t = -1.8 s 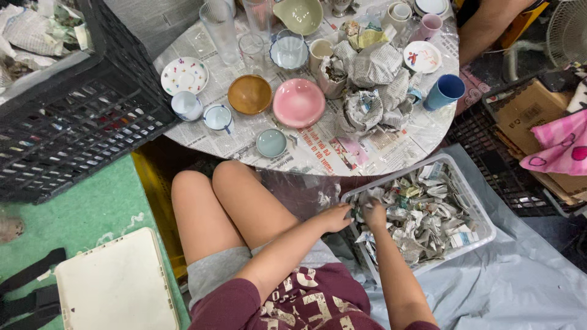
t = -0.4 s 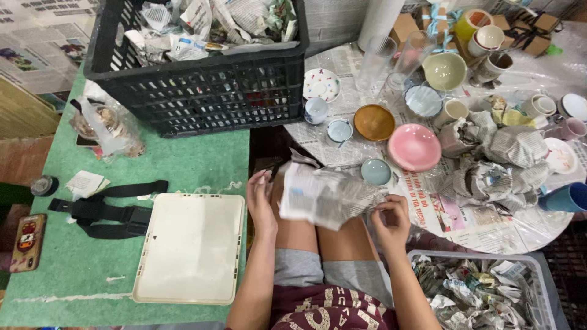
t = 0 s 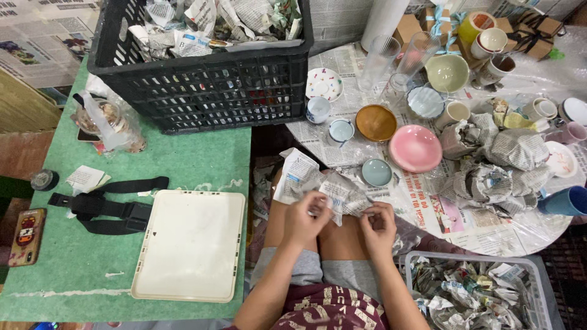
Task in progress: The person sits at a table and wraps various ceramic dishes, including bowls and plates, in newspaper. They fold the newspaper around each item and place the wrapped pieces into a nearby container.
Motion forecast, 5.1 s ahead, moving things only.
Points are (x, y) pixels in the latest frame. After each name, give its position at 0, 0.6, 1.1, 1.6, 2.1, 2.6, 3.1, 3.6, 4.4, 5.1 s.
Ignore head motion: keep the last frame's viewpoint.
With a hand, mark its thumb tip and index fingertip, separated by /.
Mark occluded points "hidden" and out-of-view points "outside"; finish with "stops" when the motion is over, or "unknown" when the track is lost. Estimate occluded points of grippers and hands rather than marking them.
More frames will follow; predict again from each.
torn newspaper sheet: (323, 188) (321, 193) (314, 220) (317, 217) (321, 212) (317, 210) (317, 205) (314, 209) (309, 214) (327, 195)
small blue-grey ceramic dish: (376, 172) (376, 172) (376, 172) (376, 172) (376, 172) (376, 172) (374, 169) (349, 192) (323, 207) (328, 212)
left hand: (329, 205)/(325, 195) (312, 178)/(317, 158) (270, 176)/(280, 167) (287, 176)/(286, 165) (327, 203)/(320, 182) (327, 202)/(332, 185) (345, 217)/(338, 185) (345, 221)/(338, 177) (281, 209)/(272, 206) (318, 208)/(323, 201)
right hand: (364, 215)/(367, 213) (364, 217)/(366, 213) (364, 205)/(363, 201) (362, 202)/(359, 197) (359, 201)/(358, 193) (359, 192)/(363, 185) (376, 175)/(372, 184) (363, 198)/(356, 204) (338, 204)/(343, 208) (346, 201)/(358, 197)

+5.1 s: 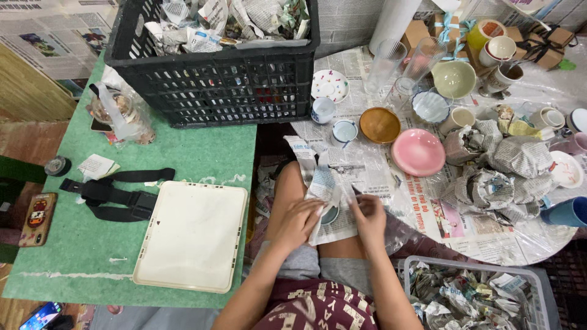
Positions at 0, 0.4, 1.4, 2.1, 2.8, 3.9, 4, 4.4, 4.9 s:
torn newspaper sheet: (328, 197) (326, 197) (318, 191) (319, 192) (320, 187) (327, 194) (327, 194) (322, 197) (321, 198)
left hand: (319, 209)/(325, 203) (321, 212)/(326, 207) (319, 240)/(314, 212) (319, 212)/(313, 208) (319, 188)/(297, 159) (320, 204)/(319, 197) (320, 201)/(321, 190) (319, 214)/(322, 201) (322, 216)/(317, 209)
right hand: (348, 204)/(360, 200) (351, 207)/(352, 205) (328, 216)/(326, 208) (330, 226)/(333, 211) (326, 219)/(323, 208) (329, 220)/(326, 209) (329, 219)/(326, 209) (329, 216)/(328, 209) (329, 217)/(328, 201)

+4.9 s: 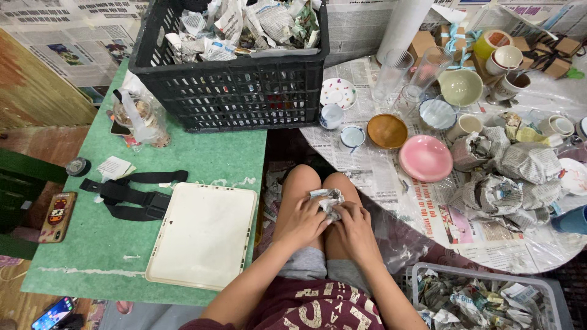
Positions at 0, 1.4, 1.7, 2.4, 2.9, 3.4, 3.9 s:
torn newspaper sheet: (328, 203) (326, 204) (334, 195) (355, 193) (357, 191) (355, 195) (367, 201)
left hand: (329, 221)/(324, 215) (327, 218)/(324, 194) (333, 196)/(332, 183) (328, 179)/(336, 171) (349, 193)/(346, 173) (352, 185)/(352, 178) (357, 187)/(366, 182)
right hand: (337, 222)/(336, 206) (335, 218)/(334, 206) (346, 204)/(347, 193) (380, 184)/(368, 188) (379, 187)/(365, 185) (376, 192)/(366, 184) (387, 196)/(378, 186)

